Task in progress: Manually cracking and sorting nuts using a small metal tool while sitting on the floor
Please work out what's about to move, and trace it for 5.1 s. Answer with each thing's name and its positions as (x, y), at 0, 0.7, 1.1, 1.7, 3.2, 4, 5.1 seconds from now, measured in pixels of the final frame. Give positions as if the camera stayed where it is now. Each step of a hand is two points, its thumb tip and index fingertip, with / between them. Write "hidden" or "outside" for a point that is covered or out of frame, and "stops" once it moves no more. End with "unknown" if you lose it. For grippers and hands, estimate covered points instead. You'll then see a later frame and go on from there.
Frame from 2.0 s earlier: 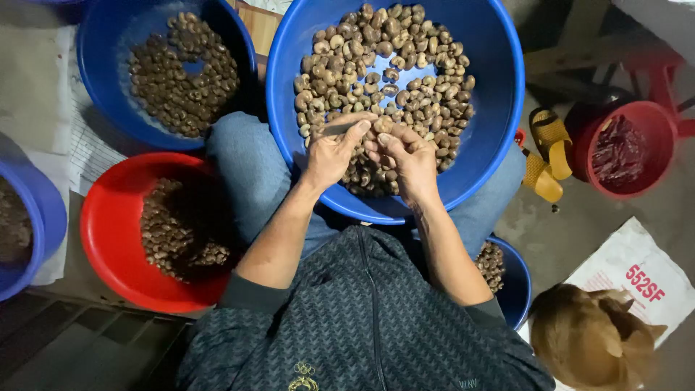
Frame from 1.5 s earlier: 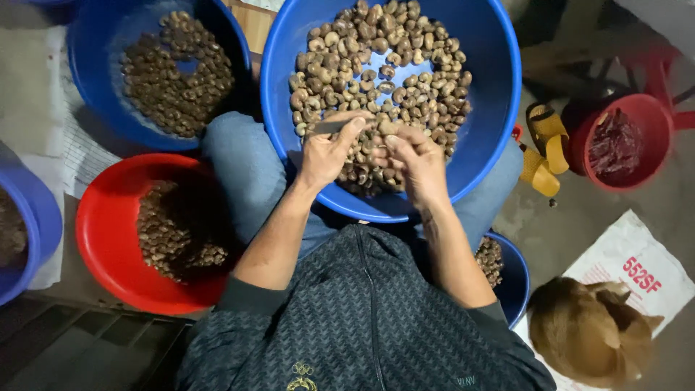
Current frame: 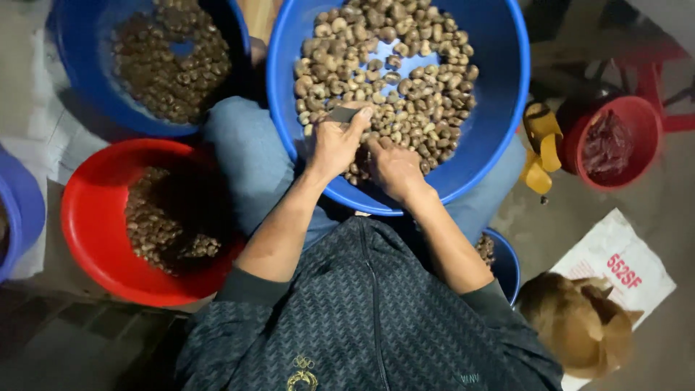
small flat metal blade: (344, 114) (353, 129) (352, 122) (358, 133) (375, 131) (359, 133) (353, 125)
brown cashew nut: hidden (380, 130) (391, 128) (398, 136) (413, 133) (400, 133) hidden
left hand: (370, 112)/(373, 109) (375, 125)/(378, 120) (373, 119)/(379, 113) (392, 135)/(395, 128) (399, 133)/(406, 125) (395, 128)/(401, 125) (376, 121)/(382, 118)
right hand: (373, 165)/(375, 150) (386, 137)/(390, 127) (399, 140)/(399, 129) (403, 144)/(403, 153) (421, 138)/(407, 136) (393, 140)/(410, 129) (492, 268)/(501, 272)

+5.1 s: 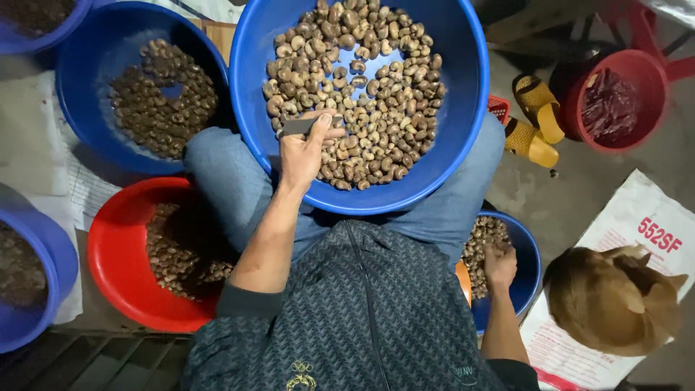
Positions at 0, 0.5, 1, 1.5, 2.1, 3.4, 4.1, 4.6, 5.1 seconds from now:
brown cashew nut: hidden hidden hidden (354, 123) (347, 127) (348, 123) (514, 171) hidden hidden
right hand: (490, 244)/(501, 246) (424, 141)/(422, 124) (415, 126)/(410, 123) (356, 126)/(360, 108) (346, 132)/(355, 113) (355, 128)/(348, 132) (510, 173)/(517, 170) (521, 228)/(528, 227) (368, 170)/(364, 154)

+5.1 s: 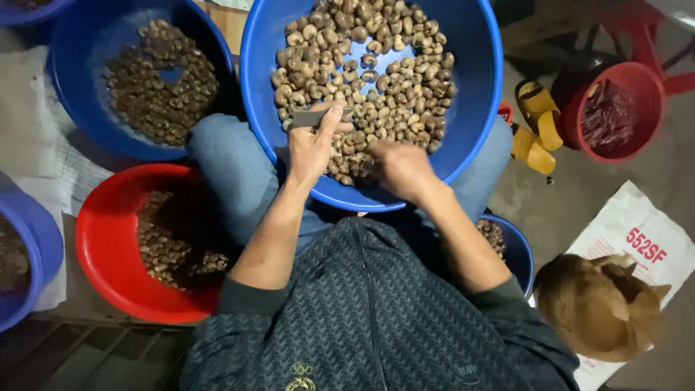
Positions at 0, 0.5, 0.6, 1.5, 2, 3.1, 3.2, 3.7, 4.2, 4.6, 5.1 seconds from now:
small flat metal blade: (312, 118) (316, 120) (321, 124) (319, 126) (315, 122) (317, 128) (318, 128) (319, 127) (322, 129) (321, 129) (317, 123)
brown cashew nut: hidden (359, 134) (361, 123) (360, 124) (359, 122) (363, 127) (362, 126) (363, 128) (364, 132) (365, 131) (526, 182)
left hand: (336, 109)/(343, 104) (343, 114)/(349, 109) (348, 119)/(356, 115) (351, 122)/(358, 115) (343, 116)/(352, 109) (348, 120)/(359, 116) (351, 121)/(360, 117) (350, 125)/(357, 123) (356, 127)/(364, 123) (353, 125)/(359, 121) (342, 117)/(349, 114)
right hand: (373, 168)/(370, 151) (364, 139)/(364, 133) (369, 128)/(364, 125) (362, 129)/(361, 110) (365, 129)/(361, 116) (366, 132)/(369, 118) (364, 133)/(370, 120) (354, 140)/(366, 125) (358, 141)/(371, 125) (356, 144)/(369, 129) (511, 181)/(531, 174)

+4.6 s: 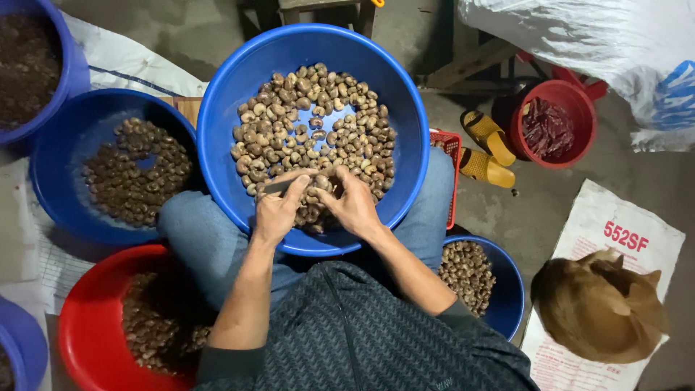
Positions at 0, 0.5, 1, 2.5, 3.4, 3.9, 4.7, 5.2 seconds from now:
brown cashew nut: (321, 181) (478, 200) hidden hidden hidden hidden hidden hidden
right hand: (315, 194)/(325, 179) (465, 201)/(481, 193) (471, 258)/(491, 258) (317, 188)/(313, 184) (316, 183)/(313, 165) (316, 180)/(312, 160) (317, 183)/(311, 163) (319, 177)/(312, 156)

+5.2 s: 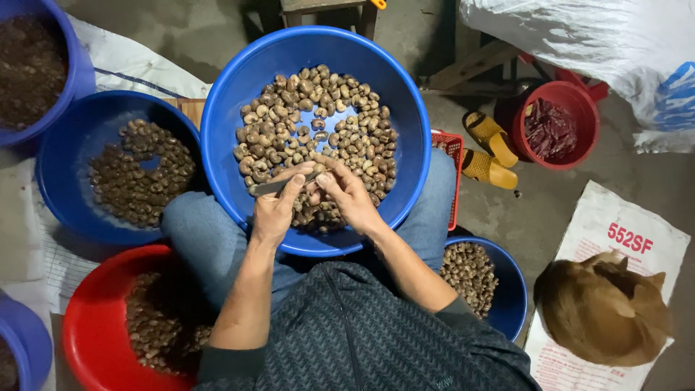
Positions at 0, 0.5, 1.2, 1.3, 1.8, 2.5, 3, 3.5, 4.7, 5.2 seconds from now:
left hand: (303, 176)/(313, 170) (303, 177)/(314, 171) (303, 178)/(312, 172) (300, 176)/(309, 169) (298, 174)/(305, 169) (302, 173)/(307, 169) (293, 173)/(299, 167) (292, 172)/(296, 167) (301, 173)/(308, 167) (298, 172)/(306, 166)
right hand: (322, 178)/(315, 157) (321, 185)/(323, 161) (322, 181)/(317, 162) (321, 182)/(316, 164) (330, 182)/(324, 163) (477, 268)/(489, 266) (395, 187)/(391, 174) (315, 227)/(308, 208) (317, 177)/(315, 161) (316, 176)/(314, 162)

